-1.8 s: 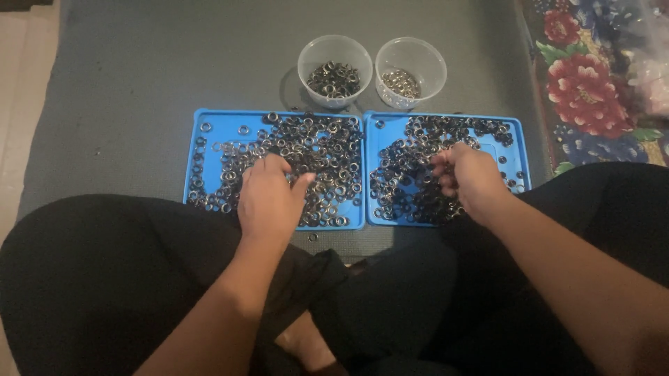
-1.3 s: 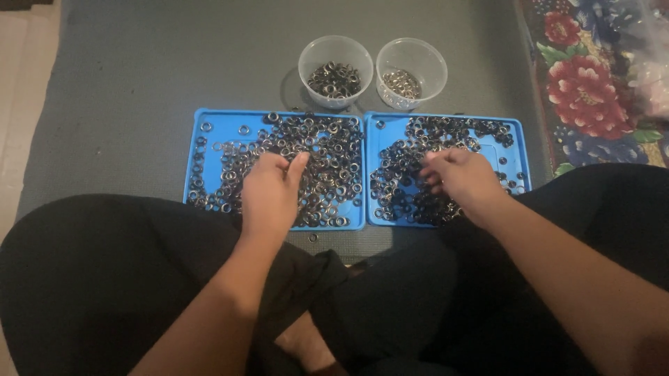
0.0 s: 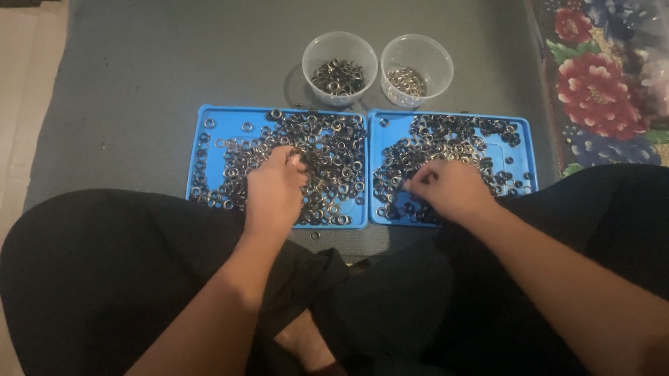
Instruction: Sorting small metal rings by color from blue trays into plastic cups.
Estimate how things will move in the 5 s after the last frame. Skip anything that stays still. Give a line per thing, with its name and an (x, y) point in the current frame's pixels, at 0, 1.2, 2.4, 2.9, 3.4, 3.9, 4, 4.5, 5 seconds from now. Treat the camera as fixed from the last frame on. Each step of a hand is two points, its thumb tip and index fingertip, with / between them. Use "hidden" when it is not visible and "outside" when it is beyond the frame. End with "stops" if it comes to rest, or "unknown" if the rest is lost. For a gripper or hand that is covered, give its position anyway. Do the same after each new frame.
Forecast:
handful of dark metal rings: (296, 161) (277, 164) (309, 180) (302, 175) (278, 165) (277, 163) (275, 164) (218, 164) (286, 168)
handful of dark metal rings: (424, 180) (426, 172) (427, 172) (425, 175) (444, 169) (437, 168) (440, 173) (414, 188) (426, 175)
left hand: (293, 158)/(299, 156) (287, 155)/(291, 158) (317, 184)/(307, 177) (310, 167)/(304, 177) (286, 167)/(274, 160) (283, 155)/(279, 162) (284, 158)/(275, 159) (224, 159)/(230, 148) (297, 165)/(288, 163)
right hand: (412, 187)/(416, 184) (417, 163)/(415, 173) (404, 172)/(420, 178) (416, 180)/(417, 176) (431, 174)/(448, 166) (432, 166)/(426, 177) (436, 158)/(430, 164) (390, 195)/(410, 199) (412, 175)/(416, 178)

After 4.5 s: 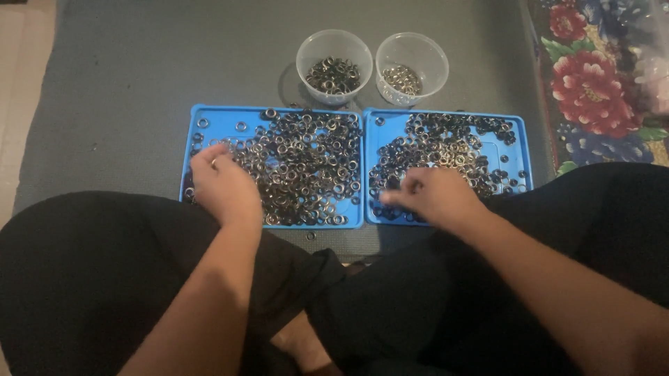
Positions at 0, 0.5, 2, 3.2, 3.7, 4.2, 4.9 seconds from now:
handful of dark metal rings: (214, 164) (283, 168) (259, 164) (283, 169) (258, 163) (257, 162) (292, 166)
handful of dark metal rings: (411, 188) (423, 175) (429, 170) (424, 177) (435, 176) (441, 172) (422, 176)
left hand: (220, 159)/(226, 149) (294, 166)/(285, 163) (272, 148)/(271, 157) (290, 169)/(283, 171) (270, 154)/(263, 159) (267, 148)/(271, 158) (284, 155)/(280, 164)
right hand: (387, 196)/(407, 199) (409, 176)/(413, 179) (415, 175)/(420, 176) (409, 185)/(417, 184) (428, 160)/(424, 164) (434, 150)/(430, 157) (420, 156)/(416, 174)

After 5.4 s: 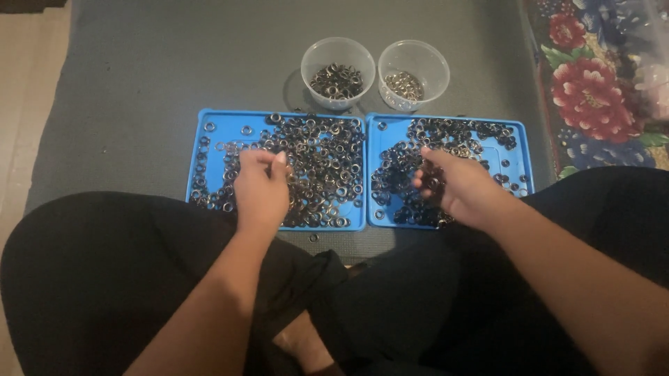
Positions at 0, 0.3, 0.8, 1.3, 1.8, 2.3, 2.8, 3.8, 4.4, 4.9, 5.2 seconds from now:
handful of dark metal rings: (269, 168) (275, 167) (281, 171) (286, 167) (308, 187) (311, 182) (305, 178) (288, 173) (293, 177) (291, 174) (275, 168)
handful of dark metal rings: (433, 179) (436, 177) (425, 173) (427, 178) (424, 181) (421, 184) (425, 184) (433, 172) (420, 188) (418, 191) (429, 182)
left hand: (278, 155)/(275, 161) (266, 147)/(283, 164) (296, 158)/(293, 168) (282, 158)/(293, 167) (325, 187)/(308, 189) (318, 182)/(306, 191) (319, 177)/(302, 181) (314, 167)/(299, 172) (302, 171)/(295, 177) (300, 168)/(294, 172) (280, 165)/(278, 168)
right hand: (429, 150)/(423, 163) (427, 145)/(425, 167) (415, 162)/(419, 187) (419, 162)/(416, 180) (404, 182)/(412, 191) (405, 194)/(410, 192) (411, 192)/(417, 192) (424, 161)/(427, 184) (401, 198)/(409, 195) (405, 202)/(409, 199) (414, 167)/(411, 170)

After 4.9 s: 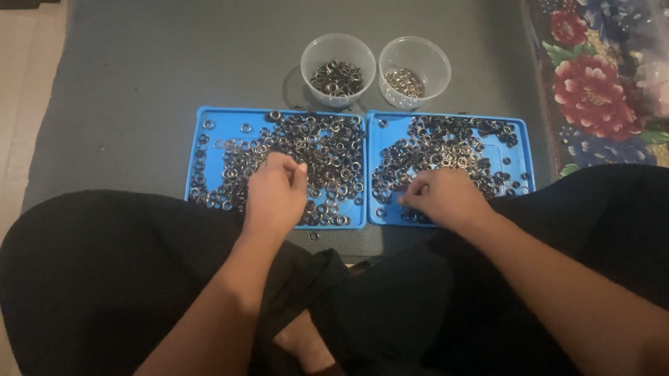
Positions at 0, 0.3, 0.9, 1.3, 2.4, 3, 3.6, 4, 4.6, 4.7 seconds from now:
handful of dark metal rings: (291, 173) (274, 168) (302, 188) (307, 189) (315, 151) (338, 56) hidden hidden hidden hidden
handful of dark metal rings: (419, 190) (430, 181) (424, 178) (420, 185) (417, 180) (421, 182) (390, 124) (337, 36) (323, 66) hidden
left hand: (301, 167)/(294, 171) (280, 164)/(278, 167) (318, 190)/(301, 187) (314, 190)/(307, 187) (322, 159)/(317, 157) (327, 85)/(341, 28) (294, 176)/(308, 155) (286, 172)/(292, 153) (286, 165)/(292, 149) (290, 165)/(298, 157)
right hand: (407, 202)/(411, 199) (416, 166)/(412, 169) (419, 166)/(418, 190) (402, 186)/(416, 200) (411, 192)/(411, 185) (413, 190)/(414, 184) (373, 135)/(383, 135) (333, 49)/(331, 38) (337, 59)/(307, 57) (349, 55)/(312, 51)

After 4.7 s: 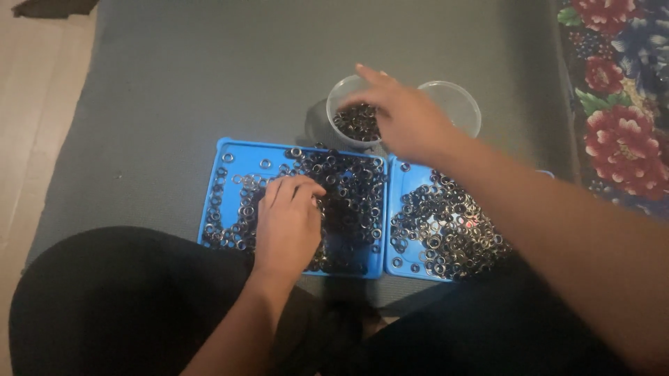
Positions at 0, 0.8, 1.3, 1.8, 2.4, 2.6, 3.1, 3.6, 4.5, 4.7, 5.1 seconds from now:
small bunch of metal rings: hidden hidden hidden (295, 193) (301, 197) (315, 203) (315, 204) (292, 192) (253, 175) (256, 177) (232, 176)
small bunch of metal rings: hidden hidden (451, 203) (488, 195) (485, 195) (481, 192) (481, 196) (489, 201) (495, 195) stops
left hand: (314, 202)/(322, 195) (324, 219)/(329, 186) (323, 205)/(322, 204) (299, 192)/(296, 184) (310, 199)/(310, 185) (326, 206)/(326, 194) (328, 205)/(328, 196) (301, 186)/(301, 184) (254, 175)/(248, 168) (257, 178)/(250, 177) (234, 182)/(221, 177)
right hand: (383, 107)/(346, 99) (454, 217)/(451, 200) (451, 212)/(444, 200) (506, 194)/(498, 183) (481, 202)/(500, 202) (473, 202)/(489, 194) (477, 203)/(486, 194) (488, 196)/(487, 201) (500, 192)/(500, 184) stops

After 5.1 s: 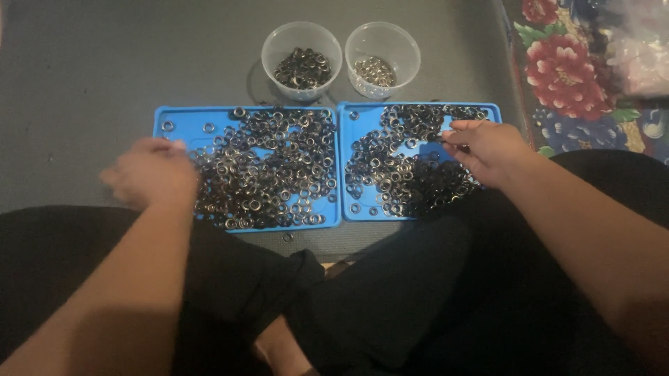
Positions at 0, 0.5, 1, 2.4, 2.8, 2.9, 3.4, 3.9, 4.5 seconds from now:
small bunch of metal rings: (170, 149) (172, 152) (181, 157) (190, 153) (186, 152) (186, 153) (194, 151) (202, 147) (199, 144)
left hand: (173, 156)/(159, 152) (179, 151)/(160, 150) (181, 157)/(182, 162) (203, 157)/(194, 146) (189, 155)/(183, 144) (192, 162)/(182, 144) (201, 153)/(196, 144) (207, 152)/(203, 141) (201, 145)/(192, 143)
right hand: (453, 134)/(452, 128) (453, 133)/(454, 126) (455, 133)/(455, 126) (454, 132)/(454, 126) (453, 133)/(452, 127) (454, 133)/(455, 127) (453, 135)/(454, 129) (450, 140)/(455, 131) (454, 148)/(453, 138)

